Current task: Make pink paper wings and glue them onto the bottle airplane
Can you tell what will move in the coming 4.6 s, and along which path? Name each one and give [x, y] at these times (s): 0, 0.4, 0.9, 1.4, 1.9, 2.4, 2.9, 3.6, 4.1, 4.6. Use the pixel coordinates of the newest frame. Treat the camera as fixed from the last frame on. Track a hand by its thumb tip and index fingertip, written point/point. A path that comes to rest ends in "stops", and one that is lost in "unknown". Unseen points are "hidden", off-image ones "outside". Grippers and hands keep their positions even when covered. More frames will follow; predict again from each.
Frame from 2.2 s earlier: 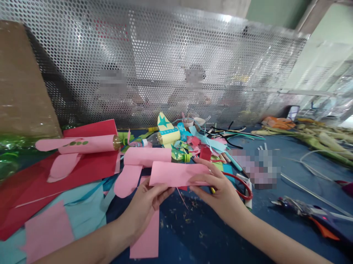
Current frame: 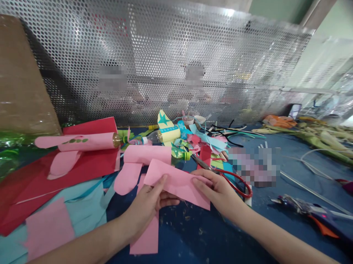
pink paper strip: [178, 184] [184, 185] [189, 206] [186, 214] [184, 214] [184, 215] [184, 217] stops
left hand: [174, 175]/[174, 190] [168, 171]/[171, 171] [176, 193]/[180, 194] [173, 196]/[179, 203] [172, 197]/[172, 208] [166, 195]/[167, 208] [162, 202]/[166, 202] [163, 203]/[163, 219] [156, 212]/[150, 225] [161, 210]/[156, 226]
right hand: [192, 180]/[188, 182] [195, 183]/[193, 182] [202, 194]/[200, 199] [195, 200]/[190, 201] [194, 201]/[190, 207] [200, 206]/[193, 214] [198, 205]/[197, 209] [201, 212]/[195, 220] [207, 216]/[196, 222] unknown

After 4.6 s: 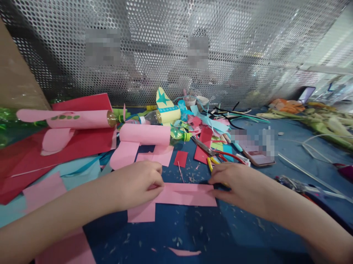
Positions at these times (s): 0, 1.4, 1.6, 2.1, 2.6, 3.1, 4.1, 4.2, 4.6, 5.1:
pink paper strip: [181, 194] [191, 206] [189, 199] [180, 168] [171, 165] [165, 166] [173, 170] [171, 167] [165, 159] [160, 151]
left hand: [156, 186]/[151, 200] [178, 190]/[177, 196] [174, 183]/[171, 191] [166, 149]/[164, 152] [176, 156]/[177, 163] [169, 147]/[172, 153] [177, 158]/[179, 165] [177, 159]/[180, 167] [166, 147]/[170, 149] [168, 147]/[168, 147]

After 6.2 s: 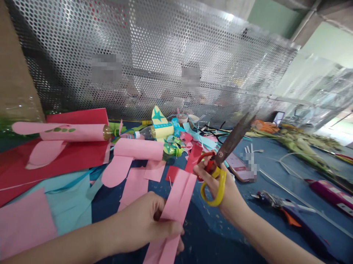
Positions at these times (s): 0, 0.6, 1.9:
pink paper strip: [173, 213] [174, 201] [178, 176]
scissors with red and yellow handles: [219, 163] [206, 169] [214, 169]
left hand: [188, 231]/[181, 245] [185, 218]/[179, 227] [167, 193]/[168, 191]
right hand: [195, 167]/[205, 165] [184, 179]/[193, 176] [192, 172]/[194, 175]

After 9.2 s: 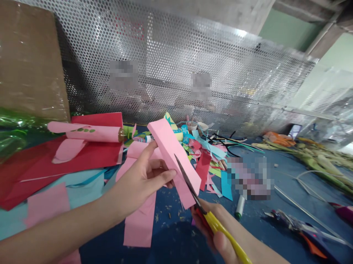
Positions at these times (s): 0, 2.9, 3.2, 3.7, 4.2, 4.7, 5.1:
pink paper strip: [174, 161] [174, 167] [172, 167] [177, 173] [176, 172] [179, 174] [182, 178]
scissors with red and yellow handles: [202, 210] hidden [203, 211] [204, 212] [204, 214] [200, 218] [201, 218]
left hand: [178, 168]/[169, 141] [174, 158]/[175, 144] [173, 159]/[176, 144] [178, 167]/[179, 151] [176, 166]/[177, 147] [170, 153]/[175, 145] [173, 161]/[174, 162]

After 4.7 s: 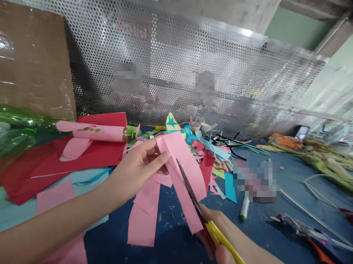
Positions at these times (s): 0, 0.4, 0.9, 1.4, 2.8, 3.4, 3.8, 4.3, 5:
pink paper strip: [183, 174] [186, 178] [185, 180] [186, 179] [184, 182] [189, 187] [188, 187] [185, 192] [185, 197]
scissors with red and yellow handles: [205, 219] [206, 218] [205, 221] hidden [208, 218] [207, 220] [207, 220] [208, 225] [206, 228]
left hand: [175, 153]/[179, 145] [178, 161]/[178, 162] [179, 162]/[183, 152] [179, 161]/[180, 154] [176, 161]/[182, 154] [183, 173]/[184, 150] [182, 176]/[183, 139] [178, 182]/[183, 164] [175, 188]/[183, 171]
right hand: [225, 256]/[200, 236] [223, 252]/[190, 233] [216, 261]/[186, 231] unknown

